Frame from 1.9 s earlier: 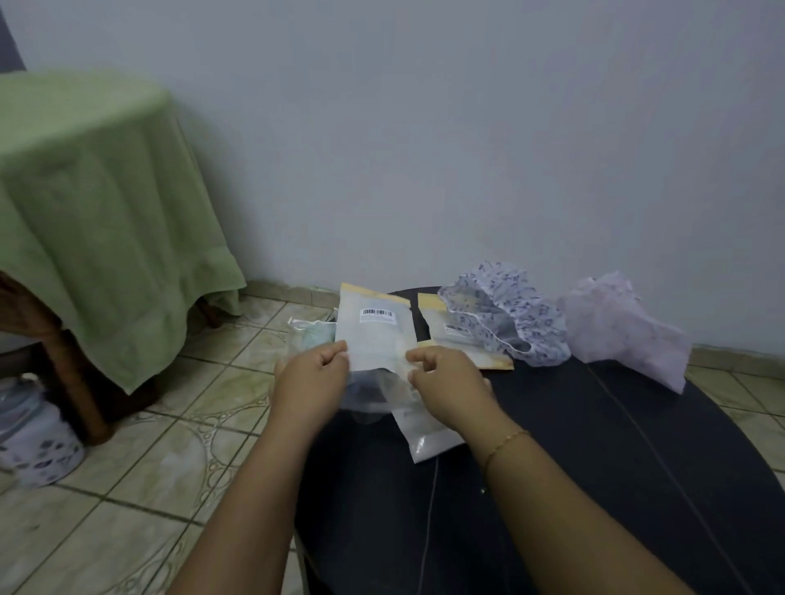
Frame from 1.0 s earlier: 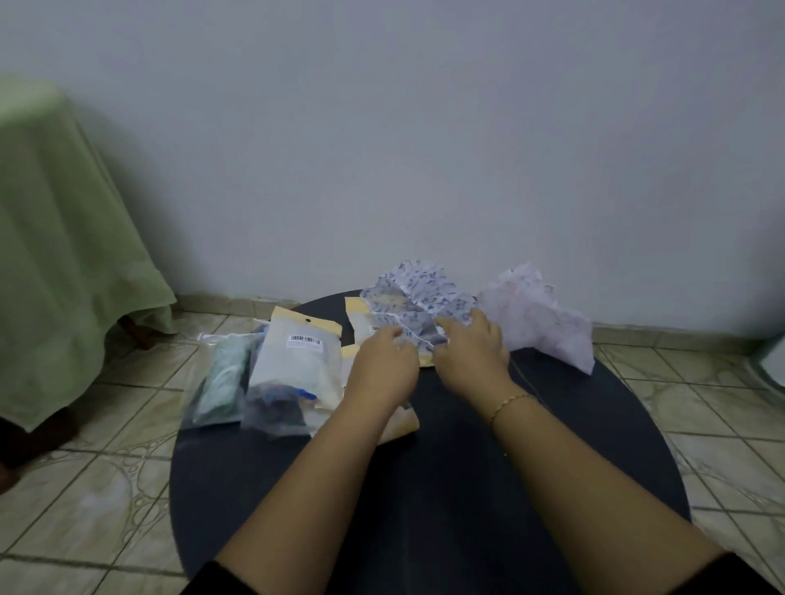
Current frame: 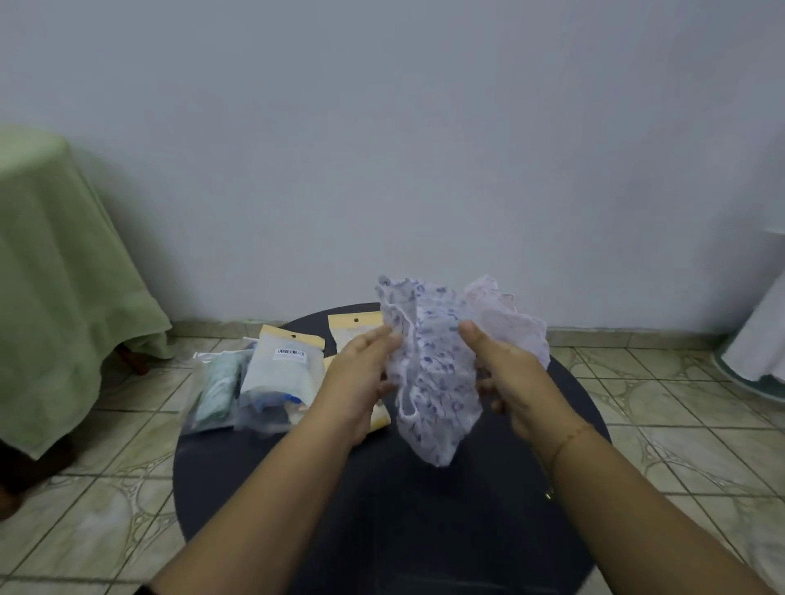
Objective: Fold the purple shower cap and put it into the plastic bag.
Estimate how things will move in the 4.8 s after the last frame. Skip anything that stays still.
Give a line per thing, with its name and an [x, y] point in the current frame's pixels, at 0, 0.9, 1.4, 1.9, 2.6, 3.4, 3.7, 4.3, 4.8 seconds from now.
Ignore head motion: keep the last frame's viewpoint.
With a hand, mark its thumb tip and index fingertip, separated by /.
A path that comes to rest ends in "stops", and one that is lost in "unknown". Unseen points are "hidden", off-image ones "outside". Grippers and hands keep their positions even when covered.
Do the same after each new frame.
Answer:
blue patterned shower cap: [429, 368] [455, 473] [471, 496] [483, 503] [466, 497] [486, 511] [485, 513] [482, 497] [471, 504]
left hand: [400, 334]/[405, 332] [370, 433]/[335, 471] [379, 485]/[409, 435] [404, 467]/[390, 461] [395, 428]/[373, 467] [443, 484]/[440, 444] [434, 569]/[405, 444] [429, 504]/[393, 473] [379, 432]/[367, 435]
right hand: [460, 318]/[452, 356] [560, 462]/[551, 468] [538, 440]/[562, 471] [535, 462]/[580, 440] [543, 453]/[556, 431] [531, 460]/[526, 460] [512, 530]/[533, 451] [552, 486]/[583, 415] [544, 465]/[573, 428]

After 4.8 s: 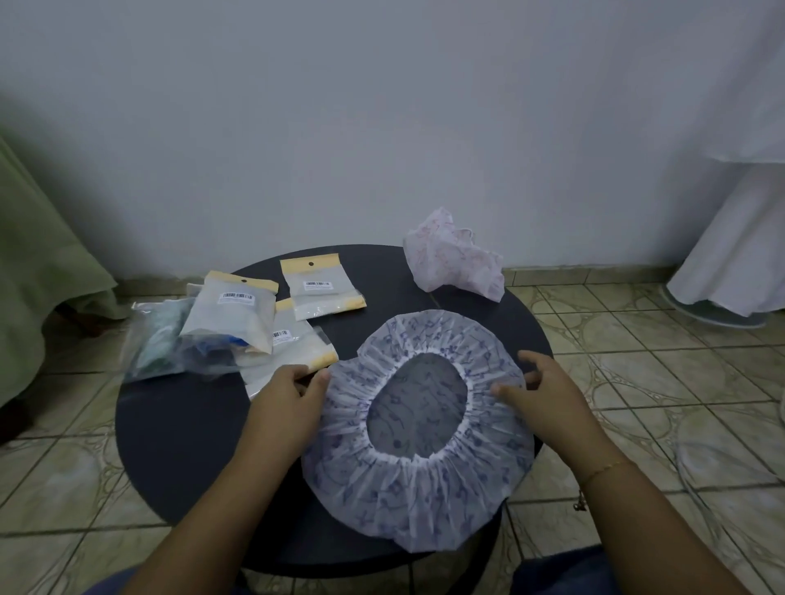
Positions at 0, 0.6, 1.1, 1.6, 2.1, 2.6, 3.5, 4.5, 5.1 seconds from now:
blue patterned shower cap: [417, 424] [411, 466] [410, 472] [415, 458] [411, 452] [407, 459] [410, 450] [414, 478] [410, 472]
left hand: [326, 366]/[316, 371] [326, 378]/[345, 377] [353, 364]/[341, 384] [338, 357]/[328, 378] [300, 402]/[341, 354] [337, 384]/[295, 398] [301, 395]/[297, 374] [371, 360]/[362, 345] [353, 347]/[347, 375]
right hand: [488, 385]/[518, 350] [464, 341]/[473, 329] [449, 354]/[467, 383] [457, 348]/[474, 372] [483, 376]/[533, 416] [471, 411]/[495, 397] [484, 362]/[510, 360] [468, 384]/[458, 386] [456, 360]/[462, 383]

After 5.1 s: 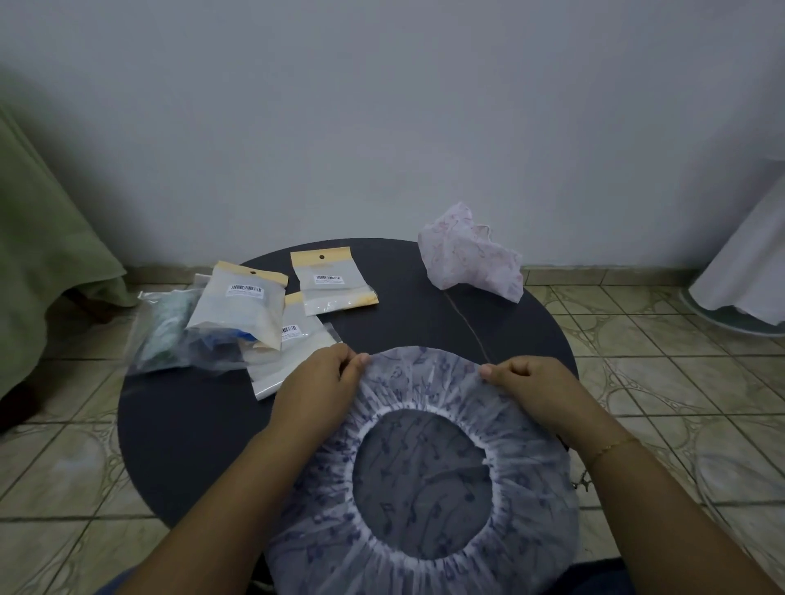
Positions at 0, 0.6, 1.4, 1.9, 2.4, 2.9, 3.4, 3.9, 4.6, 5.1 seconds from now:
blue patterned shower cap: [423, 482] [425, 460] [428, 475] [427, 472] [419, 471] [429, 467] [443, 475] [443, 466] [433, 442] [440, 435]
left hand: [366, 347]/[358, 376] [314, 384]/[314, 347] [383, 335]/[364, 328] [377, 337]/[368, 354] [345, 342]/[341, 353] [339, 376]/[371, 326] [374, 343]/[367, 355] [356, 337]/[345, 365] [365, 366]/[370, 350] [403, 440]/[384, 370]
right hand: [475, 364]/[480, 389] [506, 379]/[515, 402] [468, 352]/[502, 388] [464, 343]/[463, 362] [490, 351]/[498, 387] [486, 396]/[488, 354] [472, 369]/[472, 347] [487, 354]/[487, 363] [496, 363]/[485, 372] [492, 414]/[502, 361]

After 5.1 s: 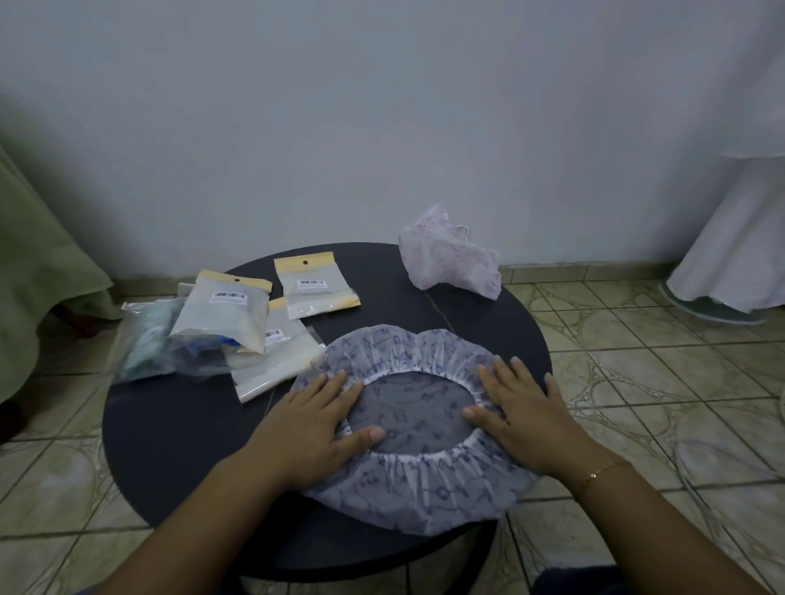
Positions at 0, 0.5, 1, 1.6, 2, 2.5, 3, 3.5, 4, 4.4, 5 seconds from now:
blue patterned shower cap: [417, 427] [422, 424] [427, 441] [423, 431] [425, 432] [425, 430] [430, 420] [419, 421] [419, 420] [421, 409] [422, 400]
left hand: [378, 432]/[364, 369] [388, 390]/[380, 395] [375, 373]/[384, 368] [409, 396]/[396, 348] [404, 379]/[390, 347] [423, 373]/[422, 340] [395, 379]/[384, 355] [396, 488]/[369, 372] [303, 473]/[343, 447] [308, 482]/[346, 462] [322, 433]/[315, 450]
right hand: [464, 404]/[478, 356] [474, 385]/[467, 359] [479, 399]/[472, 378] [435, 387]/[446, 350] [452, 354]/[460, 337] [442, 374]/[451, 340] [489, 356]/[484, 333] [471, 398]/[478, 360] [549, 452]/[503, 408] [529, 424]/[513, 422] [517, 377]/[535, 414]

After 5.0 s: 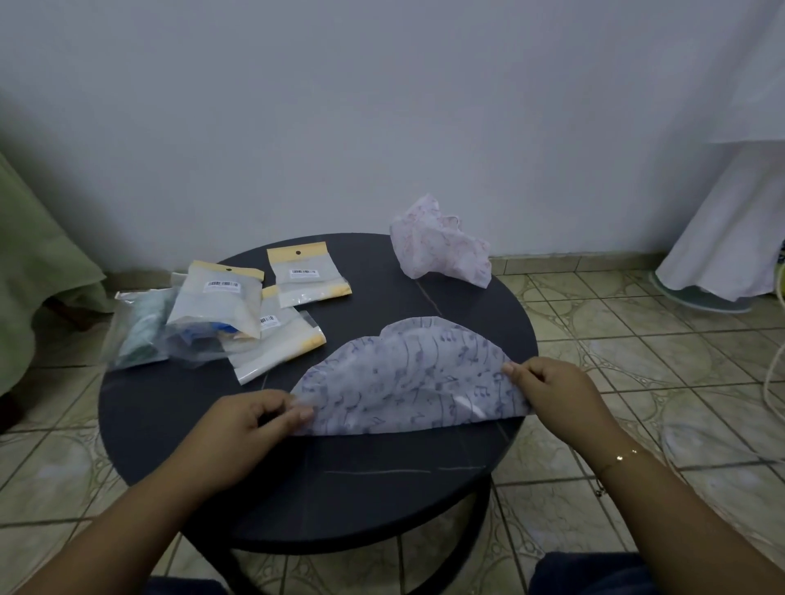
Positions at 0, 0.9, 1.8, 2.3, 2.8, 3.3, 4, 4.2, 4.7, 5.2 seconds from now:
blue patterned shower cap: [411, 383] [386, 376] [390, 372] [392, 371] [389, 366] [386, 372] [385, 405] [385, 389] [395, 354] [399, 358]
left hand: [313, 413]/[306, 430] [294, 374]/[285, 403] [386, 377]/[377, 332] [369, 380]/[352, 332] [367, 372]/[378, 335] [362, 378]/[361, 333] [340, 425]/[354, 405] [361, 440]/[368, 406] [390, 422]/[395, 420] [410, 441]/[405, 436]
right hand: [503, 361]/[520, 395] [476, 350]/[498, 365] [400, 361]/[404, 327] [423, 347]/[445, 323] [375, 358]/[373, 331] [399, 357]/[405, 327] [425, 338]/[442, 340] [396, 335]/[403, 318] [408, 377]/[399, 373] [424, 452]/[421, 451]

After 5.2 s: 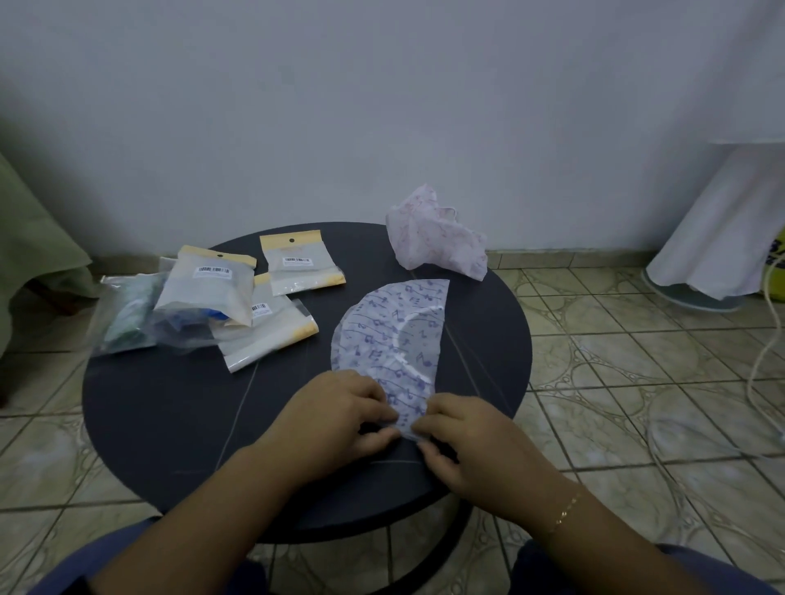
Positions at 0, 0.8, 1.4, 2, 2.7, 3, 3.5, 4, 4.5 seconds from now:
left hand: [402, 431]/[397, 427] [417, 408]/[407, 415] [411, 407]/[408, 391] [411, 408]/[406, 415] [405, 397]/[389, 407] [402, 394]/[382, 411] [392, 396]/[371, 395] [383, 430]/[391, 408] [391, 393]/[390, 383]
right hand: [416, 443]/[413, 442] [422, 411]/[421, 394] [420, 409]/[422, 401] [421, 419]/[422, 397] [437, 382]/[437, 404] [430, 403]/[434, 388] [404, 420]/[406, 437] [412, 426]/[401, 413] [434, 394]/[434, 387]

